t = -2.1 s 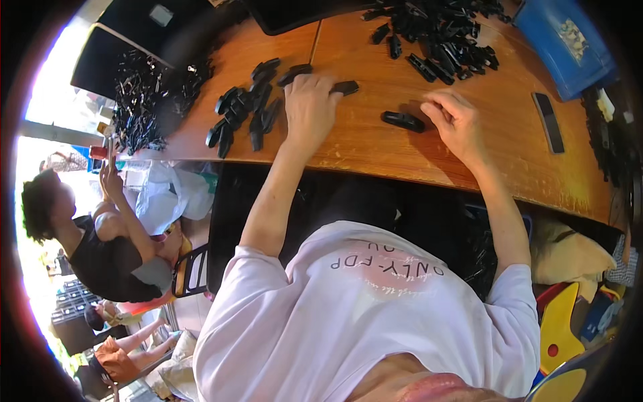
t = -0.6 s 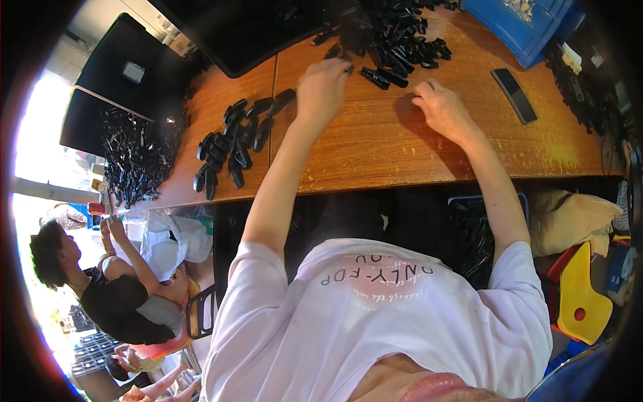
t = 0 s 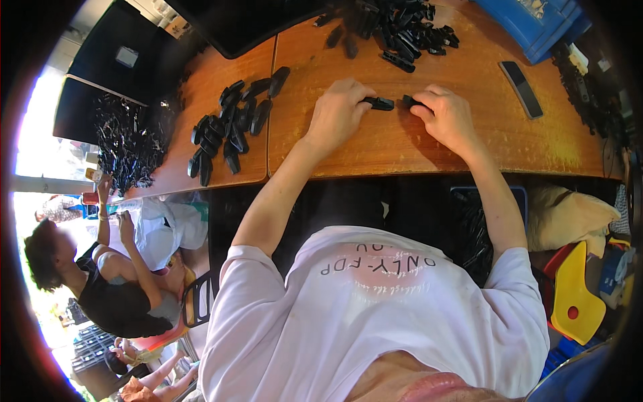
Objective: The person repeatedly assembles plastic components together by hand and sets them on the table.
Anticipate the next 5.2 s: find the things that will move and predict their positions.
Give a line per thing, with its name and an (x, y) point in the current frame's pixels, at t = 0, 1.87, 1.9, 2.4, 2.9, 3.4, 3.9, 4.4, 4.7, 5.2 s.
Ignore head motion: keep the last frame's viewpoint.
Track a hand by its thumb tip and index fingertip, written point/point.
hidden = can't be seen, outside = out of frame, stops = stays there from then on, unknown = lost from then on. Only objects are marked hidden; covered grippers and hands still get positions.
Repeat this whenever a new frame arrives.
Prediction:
black plastic shell: (376, 103) (296, 91) stops
black plastic shell: (398, 62) (390, 70) (389, 70) (378, 105) (362, 106) (362, 106) (363, 105) (365, 110) (360, 111) (368, 113)
small black plastic clip: hidden (439, 81) (440, 81) (399, 98) (397, 107) (392, 108) (392, 103) (389, 105) (382, 107) hidden
left hand: (366, 105)/(371, 95) (388, 72)/(387, 61) (385, 78)/(384, 65) (372, 100)/(391, 89) (353, 111)/(358, 98) (351, 112)/(358, 98) (351, 111)/(359, 93) (353, 114)/(360, 96) (355, 116)/(360, 96) (364, 117)/(372, 98)
right hand: (415, 107)/(416, 99) (430, 86)/(431, 77) (429, 88)/(430, 78) (409, 94)/(408, 84) (404, 112)/(409, 103) (400, 117)/(404, 113) (399, 109)/(391, 97) (393, 110)/(394, 100) (389, 112)/(390, 101) (388, 121)/(398, 117)

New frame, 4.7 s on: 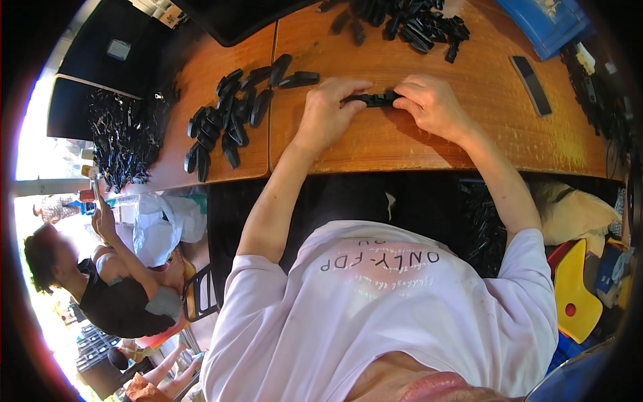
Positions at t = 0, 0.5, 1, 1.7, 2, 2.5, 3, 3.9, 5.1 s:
black plastic shell: (368, 100) (376, 103) (296, 71) (284, 72) (284, 72) (284, 72) hidden hidden hidden
black plastic shell: hidden hidden (361, 33) (341, 65) (362, 88) (373, 93) (307, 75) (295, 87) (295, 87)
small black plastic clip: hidden hidden hidden (417, 69) (407, 71) (389, 90) hidden hidden hidden
left hand: (362, 105)/(367, 85) (371, 107)/(381, 87) (284, 80)/(284, 64) (335, 63)/(341, 47) (351, 91)/(353, 76) (357, 95)/(364, 80) (291, 79)/(294, 62) outside (351, 30)/(365, 15)
right hand: (398, 102)/(399, 91) (396, 112)/(407, 108) (448, 46)/(457, 49) (423, 76)/(425, 66) (414, 74)/(416, 66) (396, 100)/(407, 97) (451, 48)/(451, 34) (441, 60)/(441, 44) (463, 66)/(461, 57)

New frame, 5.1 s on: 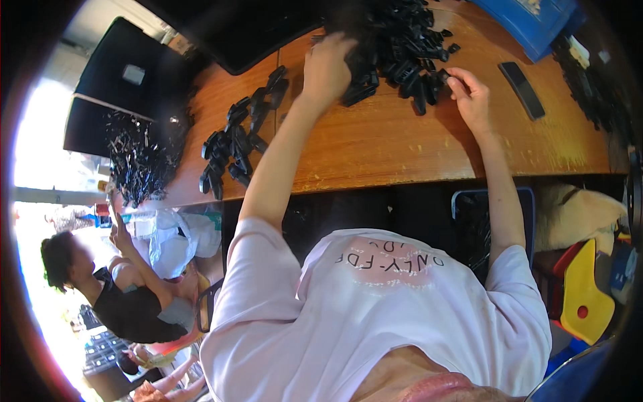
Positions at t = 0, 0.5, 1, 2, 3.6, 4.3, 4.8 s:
black plastic shell: hidden hidden (370, 121) (348, 150) (280, 143) (280, 143) hidden
black plastic shell: hidden hidden (337, 115) (337, 115) (359, 166) (363, 147) (274, 127)
small black plastic clip: hidden (424, 118) (429, 122) (368, 142) hidden hidden hidden
small black plastic clip: hidden hidden hidden (399, 114) (408, 136) (373, 145) hidden
left hand: (340, 56)/(351, 41) (384, 113)/(390, 93) (360, 139)/(373, 127) (344, 150)/(350, 132) (355, 155)/(368, 145) (355, 150)/(367, 133) (342, 102)/(342, 86)
right hand: (449, 78)/(446, 69) (433, 119)/(432, 115) (429, 128)/(433, 118) (374, 148)/(374, 136) (407, 143)/(410, 132) (381, 148)/(386, 146) (439, 76)/(438, 67)

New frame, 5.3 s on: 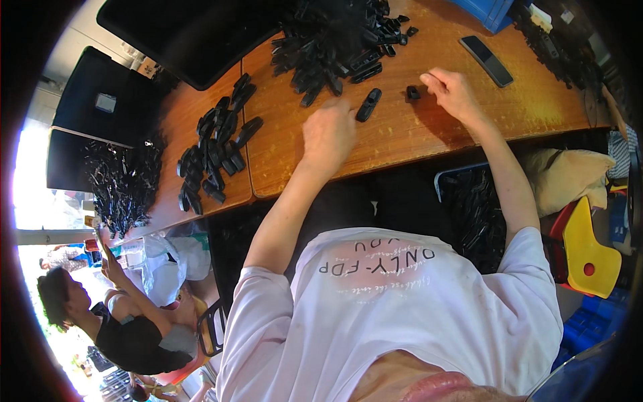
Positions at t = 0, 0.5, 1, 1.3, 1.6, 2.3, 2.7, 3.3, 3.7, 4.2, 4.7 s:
black plastic shell: (369, 105) (358, 126) (349, 133) (342, 134) (289, 128) (257, 130) stops
black plastic shell: hidden hidden hidden hidden hidden (331, 120) (336, 123) (334, 126) (302, 125) (277, 125) (277, 125)
black plastic shell: hidden hidden hidden hidden hidden (331, 84) (331, 84) (331, 84) (331, 84) (334, 98) (337, 112)
small black plastic clip: (412, 93) (406, 104) (376, 127) hidden hidden hidden hidden hidden hidden hidden hidden
small black plastic clip: hidden hidden hidden hidden hidden (400, 70) (386, 100) (356, 121) hidden hidden hidden
left hand: (346, 113)/(348, 107) (351, 126)/(364, 117) (345, 140)/(351, 121) (348, 140)/(352, 116) (285, 136)/(287, 118) (322, 125)/(329, 102) (331, 129)/(334, 110) (334, 132)/(337, 110) (298, 134)/(302, 114) (348, 103)/(345, 85) (336, 121)/(332, 101)
right hand: (420, 88)/(426, 89) (410, 112)/(407, 100) (382, 136)/(379, 124) (365, 141)/(370, 134) (385, 91)/(382, 84) (406, 69)/(410, 67) (390, 102)/(394, 96) (364, 126)/(364, 118) (370, 94)/(367, 85) (413, 51)/(406, 48) (400, 77)/(399, 77)

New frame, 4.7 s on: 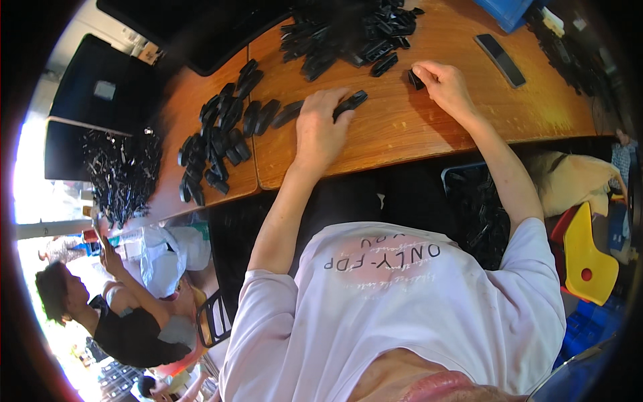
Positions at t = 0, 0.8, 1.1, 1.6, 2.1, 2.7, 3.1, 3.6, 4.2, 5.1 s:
black plastic shell: (351, 103) (360, 113) (363, 113) (351, 112) (310, 96) (310, 96) (310, 96) (310, 96) hidden hidden
black plastic shell: (384, 64) (384, 64) (384, 64) (384, 64) (388, 58) (373, 105) (364, 111) (360, 107) (321, 104) (267, 103)
small black plastic clip: (415, 78) (382, 107) hidden hidden hidden hidden hidden hidden hidden hidden
small black plastic clip: hidden hidden hidden hidden (401, 41) (404, 89) (380, 105) hidden hidden hidden
small black plastic clip: hidden hidden hidden hidden hidden hidden hidden hidden (393, 44) (397, 109)
left hand: (348, 112)/(345, 91) (356, 117)/(356, 97) (359, 119)/(361, 95) (349, 116)/(353, 95) (378, 75)/(384, 60) (363, 112)/(368, 93) (363, 117)/(367, 95) (356, 113)/(367, 90) (290, 85)/(289, 66) (356, 118)/(370, 103)
right hand: (416, 70)/(413, 70) (387, 113)/(387, 102) (386, 115)/(387, 105) (365, 115)/(374, 112) (409, 49)/(405, 37) (407, 92)/(407, 81) (388, 112)/(386, 102) (371, 111)/(382, 110) (398, 50)/(395, 43) (412, 100)/(407, 90)

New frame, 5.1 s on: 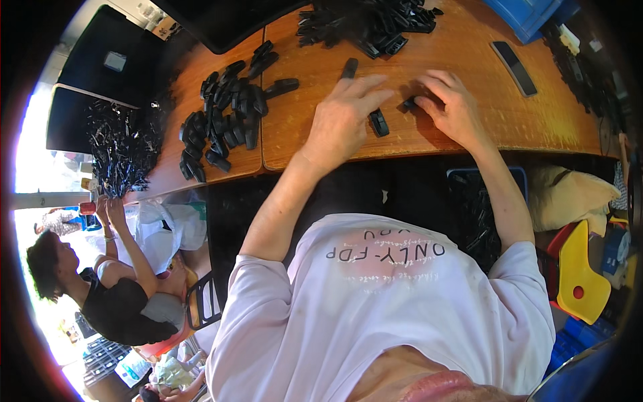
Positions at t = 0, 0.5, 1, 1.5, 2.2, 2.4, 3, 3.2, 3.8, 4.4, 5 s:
black plastic shell: (378, 121) (375, 118) (376, 120) (369, 117) (288, 95) (288, 95) (288, 95) (288, 95) (288, 95) hidden hidden
black plastic shell: (349, 70) (349, 70) (349, 70) (349, 70) (361, 74) (363, 85) (371, 101) (370, 104) (358, 106) hidden hidden
black plastic shell: hidden hidden hidden hidden hidden hidden hidden hidden hidden (373, 64) (377, 107)
small black plastic clip: hidden hidden hidden hidden hidden (433, 49) (409, 106) (405, 107) hidden hidden hidden
small black plastic clip: hidden hidden hidden hidden hidden hidden (435, 60) (435, 60) (435, 60) (444, 77) (406, 101)
left hand: (368, 107)/(384, 94) (366, 123)/(371, 104) (367, 124)/(372, 105) (368, 122)/(376, 100) (352, 91)/(357, 71) (351, 97)/(358, 83) (361, 106)/(368, 88) (360, 107)/(368, 89) (355, 113)/(362, 90) (355, 67)/(367, 56) (364, 111)/(373, 91)
right hand: (425, 96)/(421, 85) (415, 119)/(412, 105) (416, 121)/(412, 106) (387, 126)/(392, 120) (442, 31)/(430, 15) (439, 53)/(438, 43) (415, 106)/(413, 98) (408, 111)/(409, 100) (378, 112)/(380, 107) (439, 85)/(432, 71) (409, 109)/(412, 98)

